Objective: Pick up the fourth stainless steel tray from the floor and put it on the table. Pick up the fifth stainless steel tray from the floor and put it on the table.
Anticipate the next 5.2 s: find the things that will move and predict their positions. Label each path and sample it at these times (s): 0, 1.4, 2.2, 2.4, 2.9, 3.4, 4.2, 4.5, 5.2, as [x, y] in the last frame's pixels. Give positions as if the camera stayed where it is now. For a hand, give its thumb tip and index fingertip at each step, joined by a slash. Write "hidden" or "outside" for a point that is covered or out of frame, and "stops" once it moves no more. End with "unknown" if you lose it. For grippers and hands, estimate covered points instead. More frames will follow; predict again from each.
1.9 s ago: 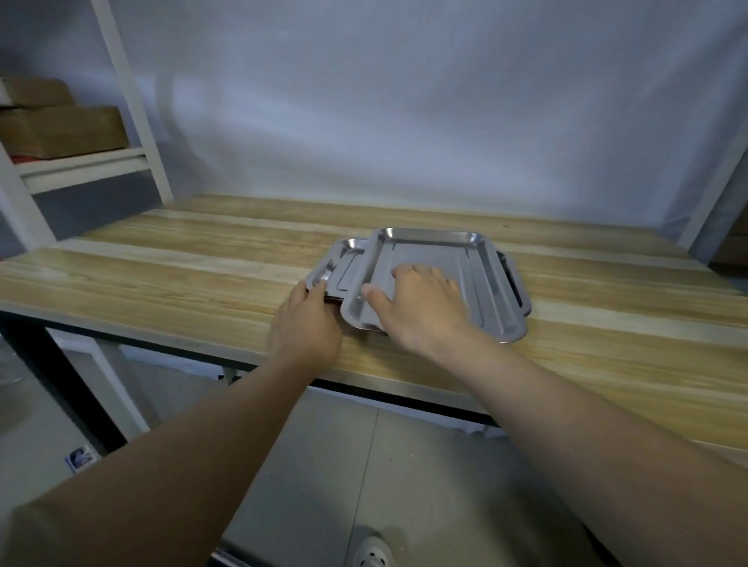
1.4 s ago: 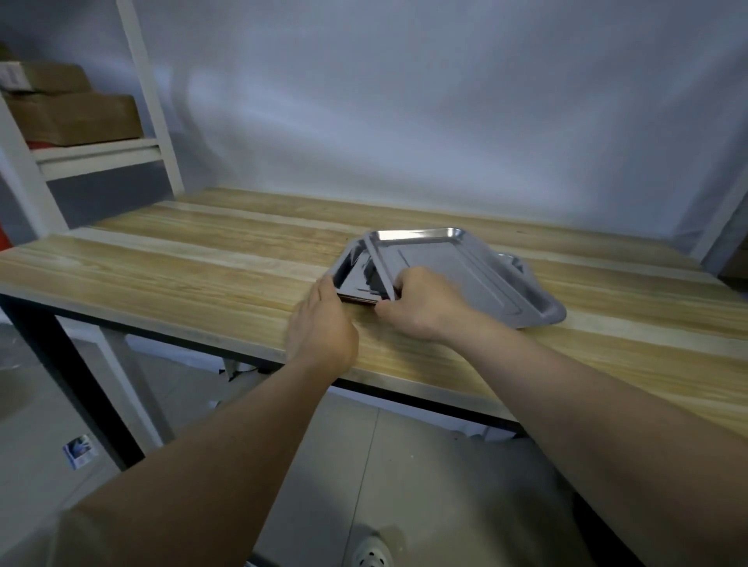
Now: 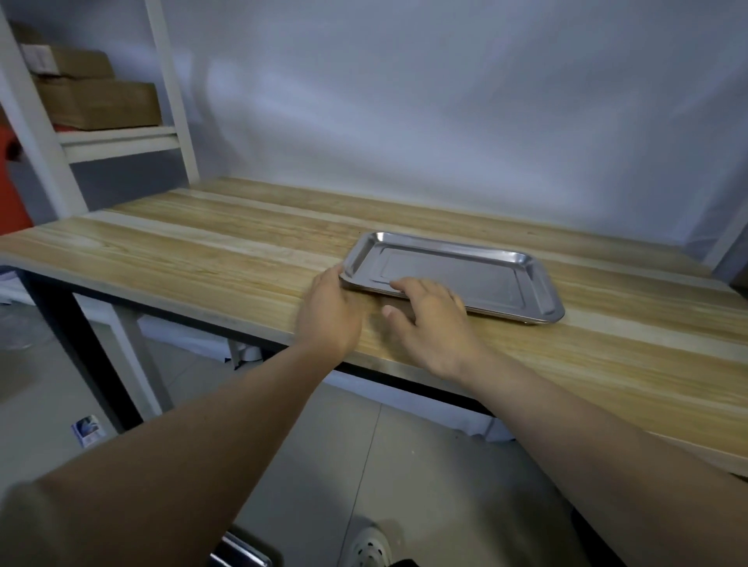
stainless steel tray: [240, 553] [240, 553] [145, 557] [146, 558] [148, 555] [150, 553] [77, 525] [21, 559] [7, 516]
left hand: [346, 288]/[347, 260] outside outside outside outside outside outside [63, 566]/[79, 561] outside/[21, 464]
right hand: [385, 302]/[389, 274] [225, 566]/[227, 561] [231, 566]/[247, 540] outside/[241, 556] [227, 564]/[236, 558] [224, 558]/[242, 551] [213, 501]/[216, 512] [212, 477]/[213, 488] [223, 386]/[206, 417]

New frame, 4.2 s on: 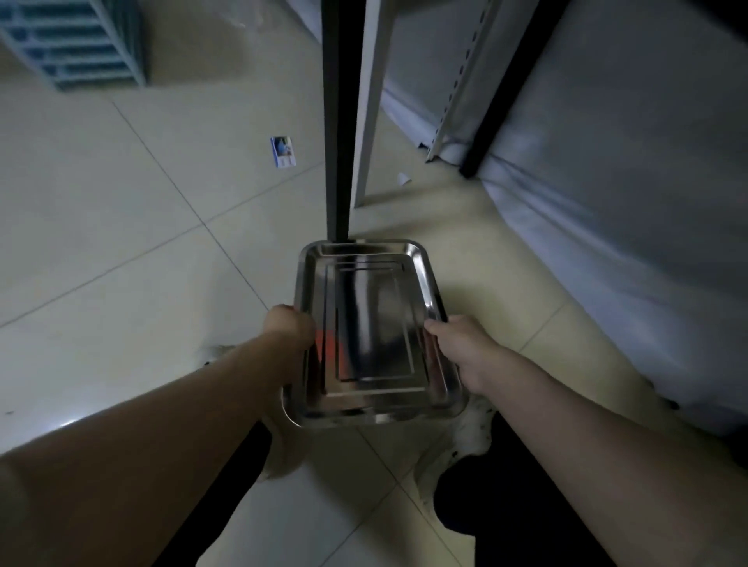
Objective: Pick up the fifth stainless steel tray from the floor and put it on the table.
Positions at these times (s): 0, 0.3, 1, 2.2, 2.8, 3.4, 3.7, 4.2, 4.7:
stainless steel tray: [370, 326] [406, 320] [678, 205] outside outside outside outside outside outside
left hand: [303, 324]/[309, 325] [315, 338]/[324, 332] unknown
right hand: [426, 323]/[421, 332] [513, 340]/[496, 348] unknown

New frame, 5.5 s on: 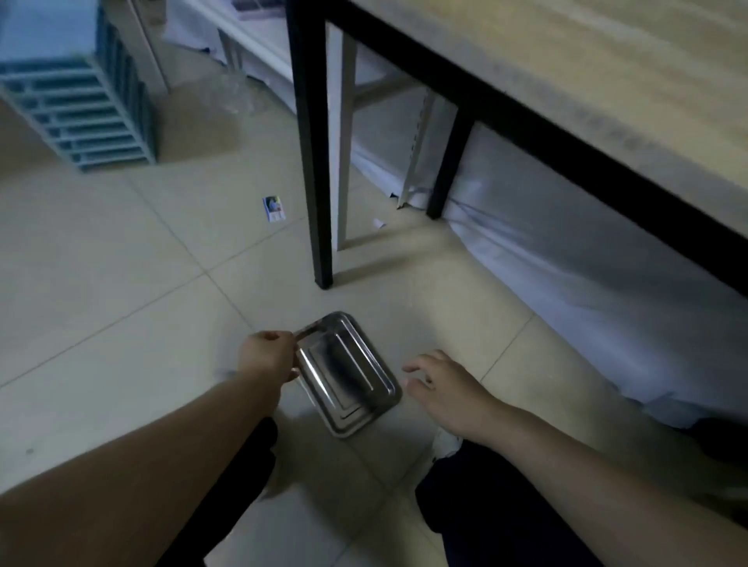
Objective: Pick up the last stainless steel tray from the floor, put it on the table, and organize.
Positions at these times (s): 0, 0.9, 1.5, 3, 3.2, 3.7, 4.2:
stainless steel tray: [344, 373] [344, 373] [341, 375] [361, 299] [367, 286] [412, 186] outside
left hand: [289, 335]/[296, 339] [299, 387]/[300, 389] [324, 396]/[322, 403] [271, 342]/[287, 366] [265, 350]/[284, 378] [267, 283]/[293, 337] outside
right hand: [402, 377]/[400, 369] [373, 366]/[381, 374] [375, 384]/[389, 385] [435, 339]/[429, 358] [468, 341]/[467, 376] [666, 327]/[637, 390] outside

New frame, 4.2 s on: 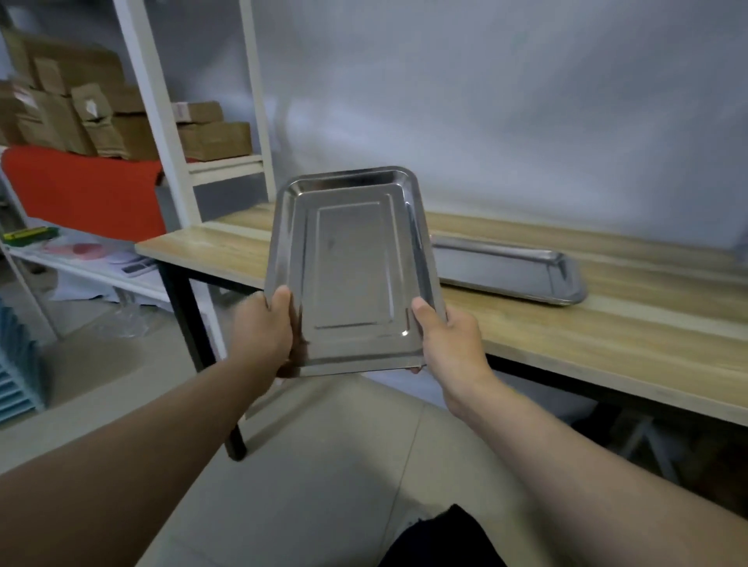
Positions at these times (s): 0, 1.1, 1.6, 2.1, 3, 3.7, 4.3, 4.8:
stainless steel tray: [353, 269] [493, 262] [500, 263] [487, 259] [488, 262] [485, 260] [500, 226] [488, 256]
left hand: [282, 287]/[292, 315] [416, 270]/[409, 253] [411, 289]/[402, 250] [415, 286]/[387, 244] [412, 260]/[401, 267] [408, 258]/[400, 256] [411, 236]/[396, 229] [405, 254]/[391, 250]
right hand: [419, 299]/[404, 311] [487, 254]/[517, 241] [427, 264]/[444, 275] [525, 286]/[499, 281] [564, 287]/[578, 295] [572, 286]/[576, 295] [597, 249]/[591, 249] [580, 270]/[578, 274]

